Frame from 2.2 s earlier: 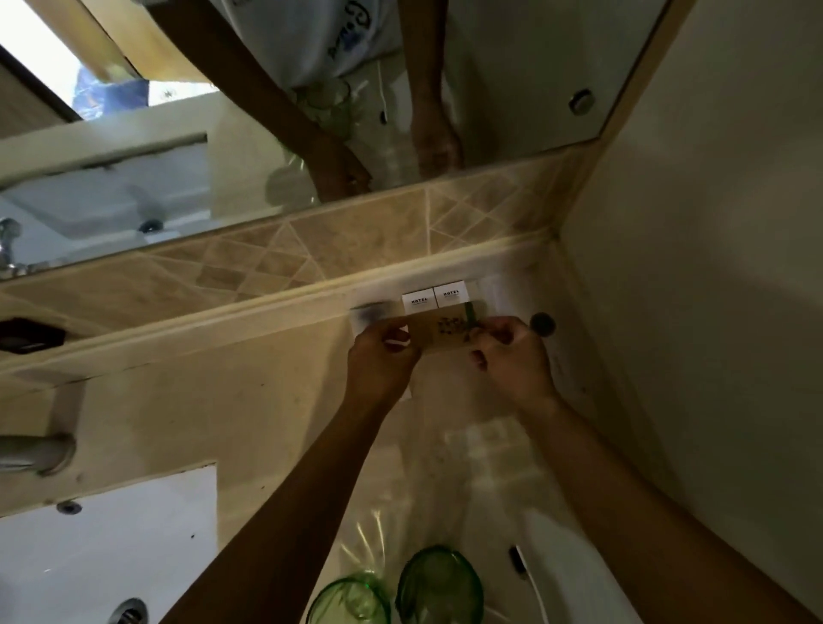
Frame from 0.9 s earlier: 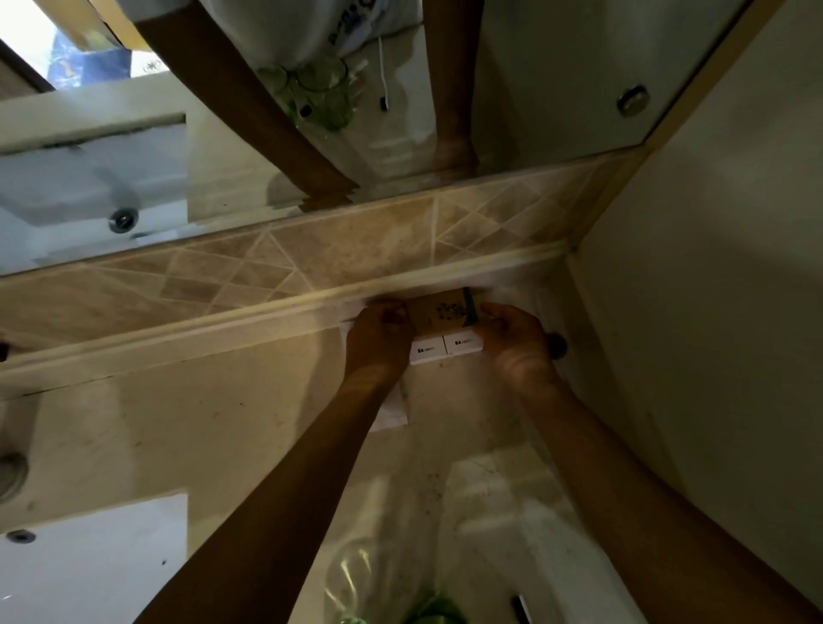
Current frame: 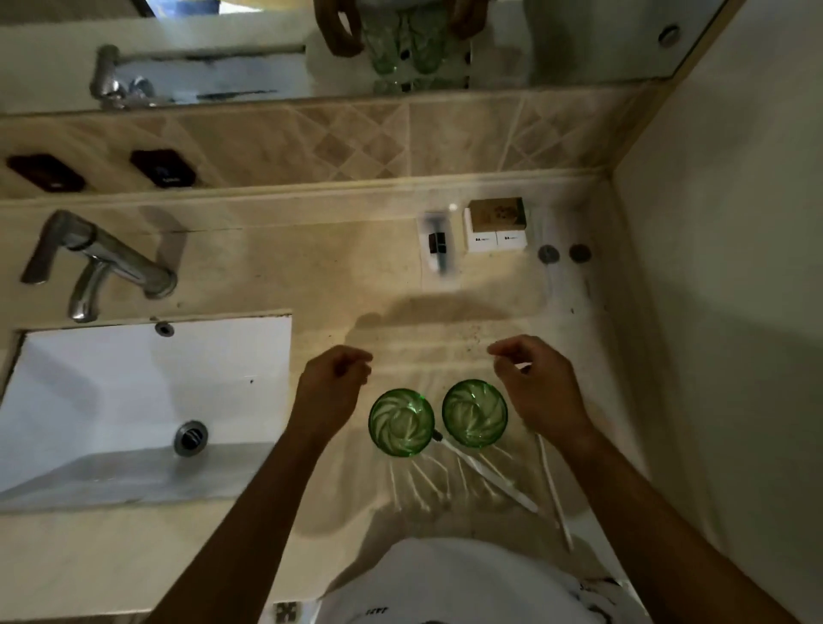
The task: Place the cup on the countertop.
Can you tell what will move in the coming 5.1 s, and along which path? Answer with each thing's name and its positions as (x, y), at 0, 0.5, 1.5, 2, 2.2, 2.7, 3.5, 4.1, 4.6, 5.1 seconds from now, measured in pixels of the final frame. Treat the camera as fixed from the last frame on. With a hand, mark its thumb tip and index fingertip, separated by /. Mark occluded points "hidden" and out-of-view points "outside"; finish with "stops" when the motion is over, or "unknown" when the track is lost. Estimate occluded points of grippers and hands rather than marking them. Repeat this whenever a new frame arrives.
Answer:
green glass cup: (401, 422) (407, 414) (369, 339) (369, 259) (371, 234) (370, 217) stops
green glass cup: (475, 413) (475, 413) (475, 413) (475, 413) (475, 413) (475, 413) (475, 413) (475, 413) (432, 378) (314, 278)
left hand: (357, 372)/(371, 365) (369, 419)/(372, 397) (331, 348)/(334, 344) (333, 281)/(338, 254) (342, 259)/(343, 228) (348, 251)/(348, 206) (371, 313)/(378, 302) (428, 420)/(442, 406) (397, 378)/(405, 368) (278, 294)/(285, 283)
right hand: (497, 362)/(487, 354) (410, 454)/(433, 393) (372, 381)/(390, 322) (369, 288)/(386, 235) (368, 259)/(385, 211) (373, 247)/(386, 217) (457, 290)/(454, 278) (493, 460)/(485, 418) (432, 416)/(438, 384) (317, 313)/(331, 279)

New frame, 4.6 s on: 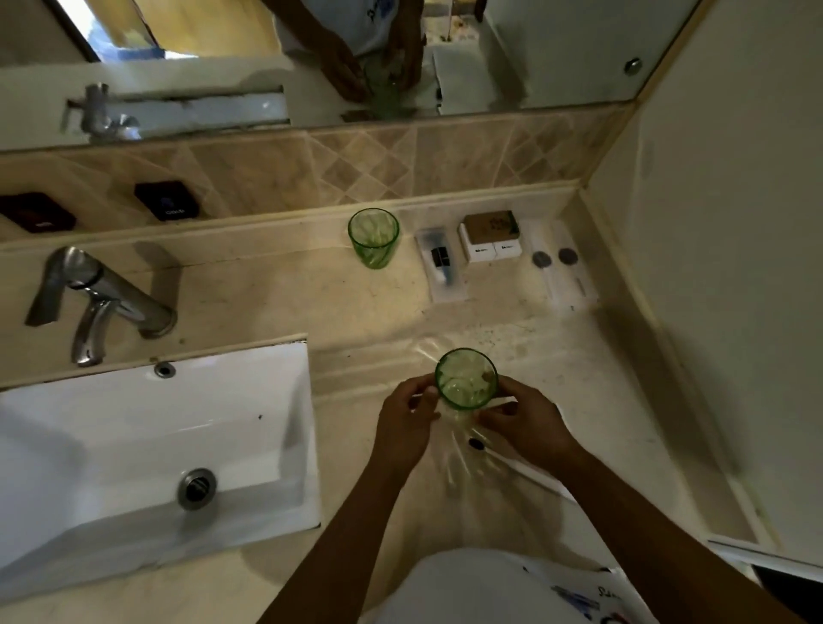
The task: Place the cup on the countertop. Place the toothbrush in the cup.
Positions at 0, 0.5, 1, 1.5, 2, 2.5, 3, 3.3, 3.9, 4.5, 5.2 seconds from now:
green glass cup: (465, 380) (333, 296) (300, 249) (291, 243) stops
white toothbrush with black bristles: (579, 447) (579, 447) (579, 447) (579, 447) (579, 447) (579, 447) (616, 472) (609, 465) (466, 329) (413, 182) (391, 201)
left hand: (429, 385)/(435, 374) (299, 315)/(305, 304) (261, 263)/(273, 250) (253, 257)/(265, 248) (262, 278)/(272, 272) (411, 360)/(401, 353) (454, 421)/(428, 392) (453, 441)/(432, 397) (387, 389)/(360, 357) (367, 317)/(338, 293) (362, 317)/(336, 293)
right hand: (471, 416)/(471, 385) (340, 330)/(348, 297) (305, 278)/(310, 255) (295, 272)/(302, 246) (337, 302)/(344, 278) (546, 408)/(548, 395) (580, 452)/(590, 456) (563, 436)/(569, 442) (437, 337)/(432, 338) (413, 196)/(413, 199) (393, 211)/(394, 217)

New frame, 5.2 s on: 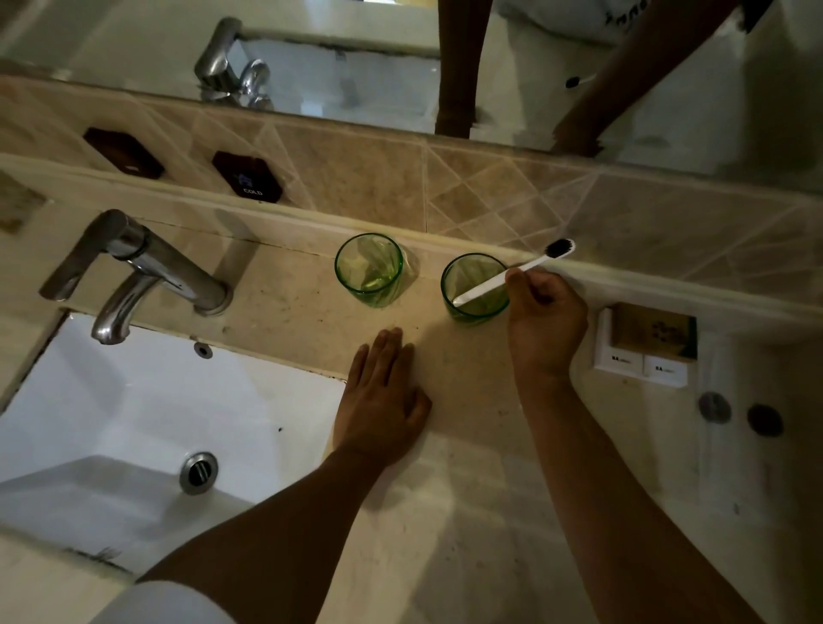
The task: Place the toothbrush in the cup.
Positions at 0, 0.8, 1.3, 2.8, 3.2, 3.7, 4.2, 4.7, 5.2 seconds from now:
white toothbrush with black bristles: hidden hidden hidden outside (516, 536) (465, 248) (402, 250) (412, 254) (407, 255)
right hand: (515, 271)/(514, 278) (508, 269)/(512, 278) (507, 267)/(509, 271) outside (508, 539)/(513, 535) (461, 249)/(460, 257) (387, 245)/(393, 255) (391, 245)/(395, 270) (394, 244)/(395, 265)

